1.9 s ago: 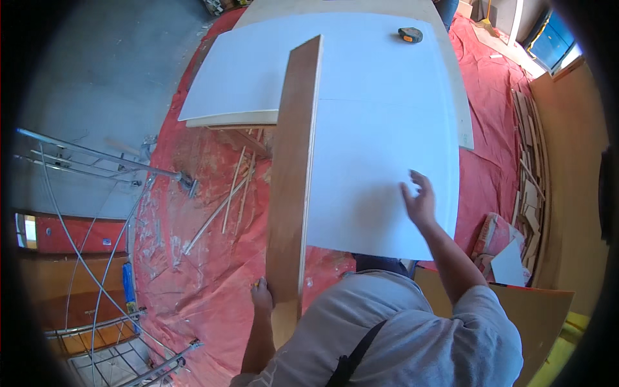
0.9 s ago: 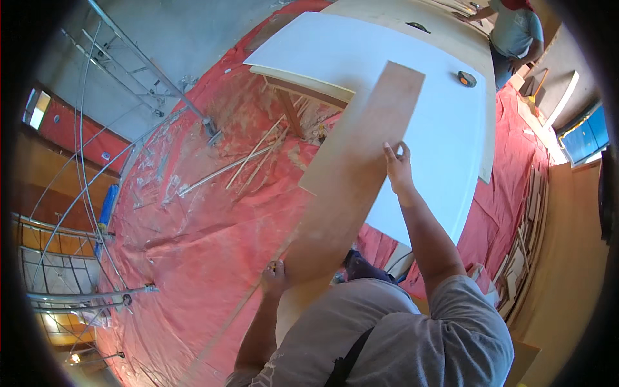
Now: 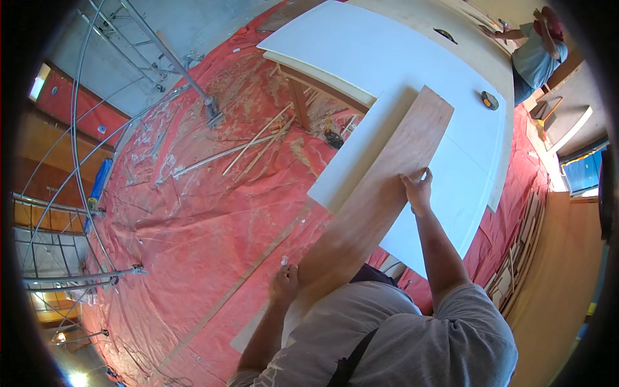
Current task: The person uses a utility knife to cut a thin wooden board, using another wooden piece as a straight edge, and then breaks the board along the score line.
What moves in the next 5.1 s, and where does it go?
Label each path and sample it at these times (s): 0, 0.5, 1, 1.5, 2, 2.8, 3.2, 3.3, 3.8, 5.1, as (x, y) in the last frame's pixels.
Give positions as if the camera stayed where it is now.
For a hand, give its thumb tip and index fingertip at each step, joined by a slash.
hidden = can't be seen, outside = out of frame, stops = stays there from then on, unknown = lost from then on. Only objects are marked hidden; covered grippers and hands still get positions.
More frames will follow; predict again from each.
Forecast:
long brown plywood plank: (365, 215) (359, 227) (356, 231) (355, 234) (356, 235) (356, 235) (356, 238) (356, 238) (355, 238) (357, 233)
yellow pencil: (288, 273) (294, 279) (293, 280) (294, 282) (293, 280) (294, 283) stops
left hand: (293, 267)/(291, 268) (300, 271)/(300, 270) (299, 274)/(297, 273) stops
right hand: (402, 175)/(425, 168) (400, 170)/(426, 165) (396, 158)/(427, 145) (387, 142)/(423, 138) (387, 146)/(423, 139) (385, 146)/(423, 142) (386, 145)/(423, 141) (387, 145)/(424, 140) (387, 145)/(424, 140) (391, 139)/(427, 134)

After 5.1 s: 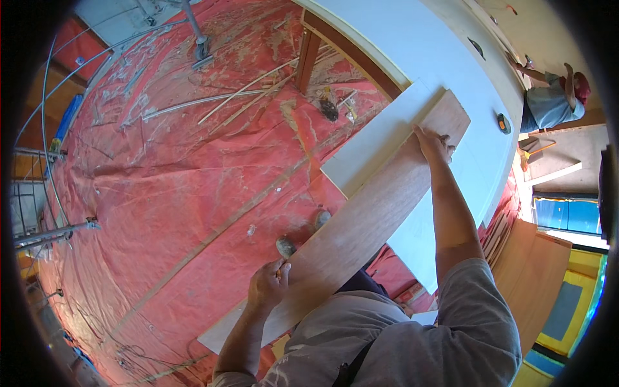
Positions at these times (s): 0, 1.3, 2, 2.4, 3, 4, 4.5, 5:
long brown plywood plank: (363, 223) (364, 223) (363, 224) (363, 225) (364, 222) (405, 171) (367, 204) (371, 197)
yellow pencil: (280, 273) (281, 272) (281, 272) (281, 271) (280, 266) (429, 94) (388, 146) (335, 162)
left hand: (287, 265)/(285, 261) (287, 265)/(286, 261) (288, 265)/(286, 262) (288, 265)/(286, 263) (285, 260)/(282, 258) (433, 93)/(428, 93) (389, 147)/(381, 148) (351, 160)/(343, 156)
right hand: (414, 130)/(448, 136) (415, 131)/(448, 138) (415, 131)/(447, 138) (415, 131)/(448, 137) (419, 127)/(446, 138) (413, 153)/(437, 135) (411, 150)/(436, 131) (411, 148)/(434, 129)

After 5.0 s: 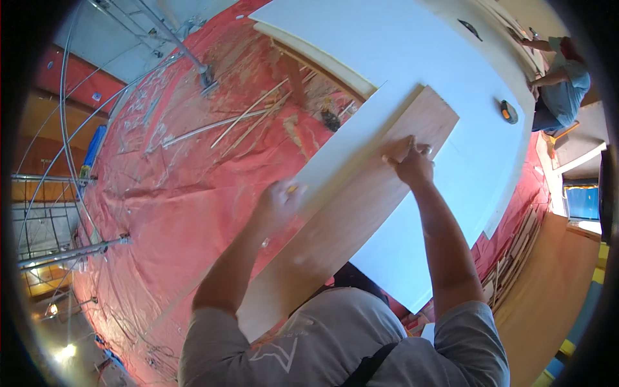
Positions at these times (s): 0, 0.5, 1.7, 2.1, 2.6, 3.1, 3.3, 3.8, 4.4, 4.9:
long brown plywood plank: (348, 215) (380, 188) (341, 204) (335, 173) (275, 136) (300, 125) (315, 125) (384, 168) (429, 209) (496, 289)
large white notched board: (433, 85) (433, 85) (433, 85) (436, 126) (425, 113) (434, 87) (428, 82) (427, 74) stops
yellow pencil: (292, 189) (404, 98) (257, 254) hidden hidden hidden hidden (270, 215) (300, 205) (371, 227)
left hand: (306, 186)/(302, 182) (409, 97)/(404, 97) (263, 251)/(262, 253) (248, 252)/(257, 255) (230, 240)/(240, 248) (244, 224)/(255, 229) (247, 217)/(257, 224) (282, 211)/(277, 216) (318, 202)/(313, 199) (370, 238)/(374, 228)
right hand: (388, 161)/(416, 135) (386, 165)/(416, 141) (401, 208)/(426, 205) (357, 276)/(376, 250) (353, 239)/(359, 213) (370, 198)/(384, 174) (367, 197)/(381, 174) (408, 180)/(396, 185) (453, 229)/(435, 210) (508, 320)/(503, 291)

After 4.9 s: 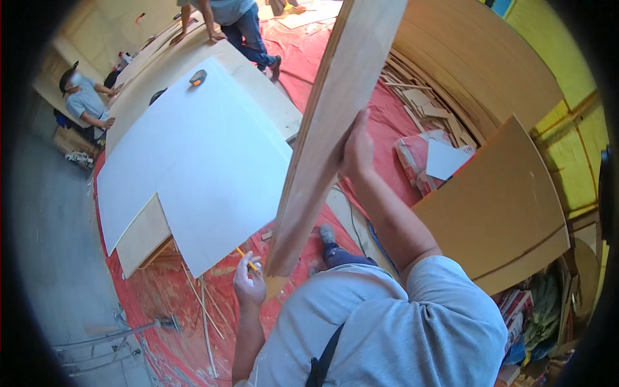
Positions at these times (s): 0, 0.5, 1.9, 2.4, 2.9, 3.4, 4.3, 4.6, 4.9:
long brown plywood plank: (331, 131) (501, 118) (474, 86) (418, 87) (391, 51) (357, 21) outside outside (246, 3)
yellow pencil: (248, 259) (234, 195) (215, 119) (218, 98) (221, 89) hidden hidden hidden hidden
left hand: (256, 262)/(251, 256) (239, 200)/(231, 208) (217, 121)/(214, 123) (226, 99)/(222, 102) (234, 85)/(229, 86) (290, 51)/(287, 56) (261, 30)/(260, 34) (236, 21)/(236, 24) (210, 11)/(208, 13)
right hand: (366, 111)/(344, 116) (495, 139)/(501, 135) (489, 103)/(490, 116) (430, 88)/(436, 102) (403, 51)/(403, 65) (367, 23)/(374, 34) outside/(306, 2) outside outside/(262, 1)

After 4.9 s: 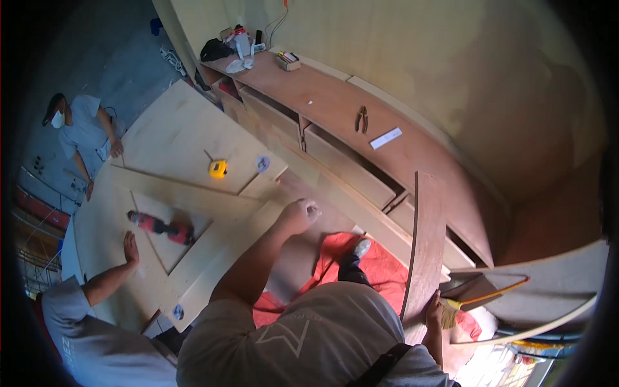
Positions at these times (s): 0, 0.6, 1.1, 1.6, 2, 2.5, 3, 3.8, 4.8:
long brown plywood plank: (426, 256) (406, 169) (405, 184) (414, 178) (414, 168) (421, 139) (420, 125) (267, 235) hidden
yellow utility knife: (282, 57) (282, 57) (282, 57) (282, 57) (289, 65) (269, 48) (288, 96) outside hidden
left hand: (315, 213)/(310, 210) (284, 113)/(279, 115) (282, 70)/(279, 69) (301, 82)/(300, 84) (289, 69)/(284, 66) (272, 71)/(270, 66) (298, 128)/(286, 116) outside outside
right hand: (437, 291)/(431, 297) (428, 181)/(426, 201) (432, 197)/(437, 212) (433, 190)/(439, 204) (432, 180)/(437, 196) (437, 161)/(436, 176) (445, 157)/(434, 163) (342, 244)/(338, 235) outside

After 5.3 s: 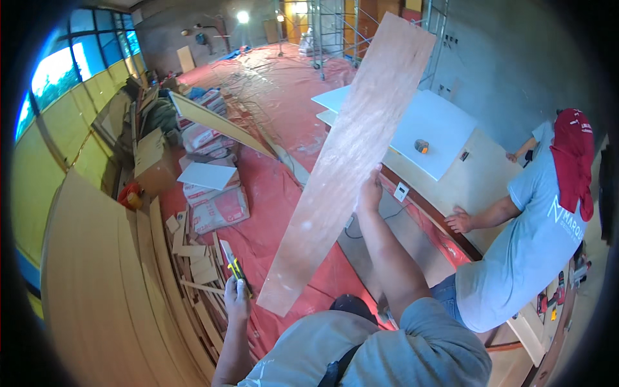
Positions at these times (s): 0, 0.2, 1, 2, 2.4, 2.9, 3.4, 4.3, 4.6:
long brown plywood plank: (346, 164) (352, 165) (360, 144) (369, 135) (369, 135) (371, 132) (371, 135) (367, 139) (368, 139)
yellow utility knife: (236, 270) (259, 218) (302, 165) (304, 158) (308, 161) stops
left hand: (240, 281)/(243, 280) (264, 225)/(264, 223) (305, 170)/(297, 170) (312, 157)/(302, 161) (315, 160)/(305, 163) stops
right hand: (379, 166)/(364, 169) (389, 155)/(379, 160) (401, 134)/(394, 146) (388, 114)/(407, 117) (389, 115)/(409, 118) (388, 114)/(407, 116) (390, 118)/(408, 118) stops

